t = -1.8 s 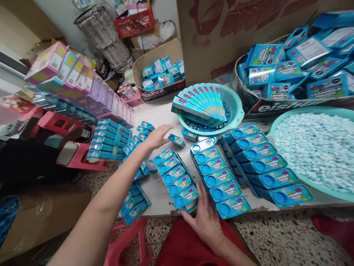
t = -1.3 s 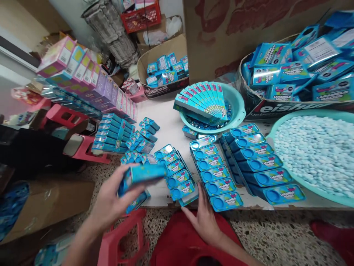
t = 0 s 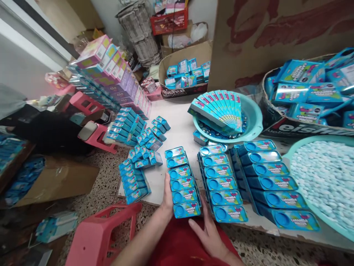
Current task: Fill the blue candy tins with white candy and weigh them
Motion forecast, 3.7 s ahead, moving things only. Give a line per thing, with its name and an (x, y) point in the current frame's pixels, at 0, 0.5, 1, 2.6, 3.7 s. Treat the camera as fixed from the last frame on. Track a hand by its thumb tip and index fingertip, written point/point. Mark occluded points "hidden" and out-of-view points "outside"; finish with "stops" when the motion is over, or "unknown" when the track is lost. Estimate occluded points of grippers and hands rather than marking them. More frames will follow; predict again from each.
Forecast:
display tray of blue tins: (182, 183) (191, 174) stops
blue candy tin: (186, 210) (196, 198) (193, 196) stops
right hand: (194, 217)/(201, 196) (200, 198)/(191, 185) (226, 199)/(220, 178) (173, 235)/(172, 219) (160, 178)/(160, 167)

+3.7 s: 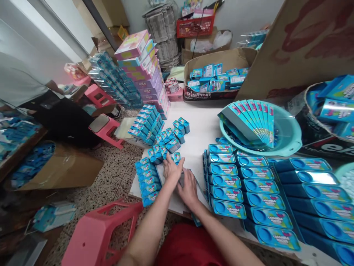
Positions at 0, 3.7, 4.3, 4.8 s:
pair of blue candy tins: (174, 160) (184, 177) stops
pair of blue candy tins: hidden (163, 140) (159, 139) (178, 195)
left hand: (182, 158)/(167, 153) (174, 143)/(160, 134) (168, 138)/(159, 134) (179, 204)/(175, 176)

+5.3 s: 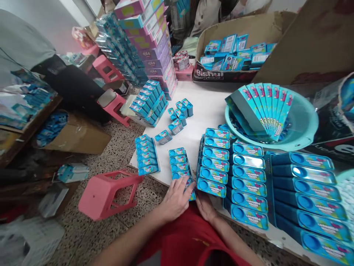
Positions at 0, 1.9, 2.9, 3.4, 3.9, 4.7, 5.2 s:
pair of blue candy tins: (163, 137) (169, 128) (167, 134) (147, 165) (108, 182) (174, 158) (171, 151)
left hand: (184, 197)/(193, 183) (173, 128)/(165, 119) (174, 138)/(168, 126) (160, 167)/(138, 149) (107, 178)/(89, 169) (175, 166)/(181, 146) (184, 112)/(167, 103)

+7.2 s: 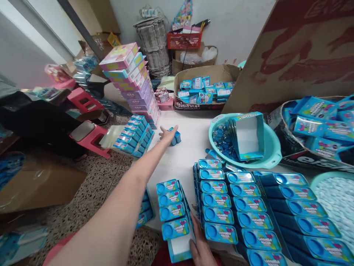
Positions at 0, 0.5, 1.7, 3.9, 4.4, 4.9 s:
blue cardboard display tray: hidden hidden hidden (159, 165) (149, 146) (148, 147)
blue cardboard display tray: (175, 222) (177, 216) (173, 210) (161, 152) (154, 135) (153, 134)
pair of blue candy tins: (169, 192) (169, 192) (169, 192) (164, 135) (153, 120) (151, 120)
pair of blue candy tins: (174, 220) (174, 220) (174, 220) (160, 148) (150, 131) (149, 130)
pair of blue candy tins: (169, 146) (166, 154) (178, 231) (158, 166) (155, 146) (154, 144)
right hand: (191, 238)/(189, 213) (192, 238)/(189, 213) (194, 252)/(190, 218) (170, 159)/(172, 155) unknown

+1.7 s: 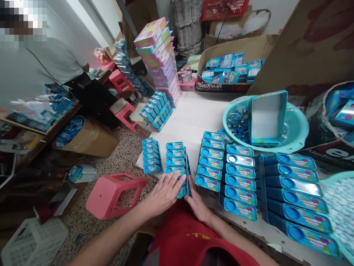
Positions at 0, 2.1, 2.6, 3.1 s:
blue cardboard display tray: hidden (169, 131) (163, 115) (162, 117)
blue cardboard display tray: (176, 170) (175, 126) (171, 111) (170, 111)
pair of blue candy tins: (175, 150) (178, 110) (171, 96) (170, 96)
pair of blue candy tins: (175, 166) (173, 121) (168, 105) (167, 105)
pair of blue candy tins: (178, 186) (171, 139) (170, 122) (169, 121)
right hand: (185, 194)/(187, 176) (180, 130)/(184, 130) unknown

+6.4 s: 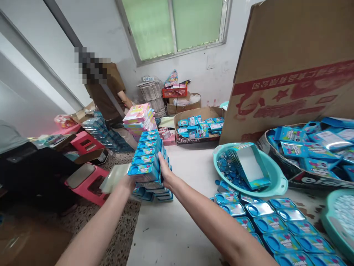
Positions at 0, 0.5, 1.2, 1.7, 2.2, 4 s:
display tray of blue tins: (237, 218) (237, 218) (237, 218) (242, 242) (206, 215) (177, 176)
display tray of blue tins: (271, 233) (271, 233) (271, 233) (289, 263) (238, 234) (205, 189)
blue candy tin: hidden hidden outside outside (212, 247) (178, 193)
left hand: (141, 160)/(142, 161) (142, 162)/(152, 161) (225, 227)/(241, 230) unknown

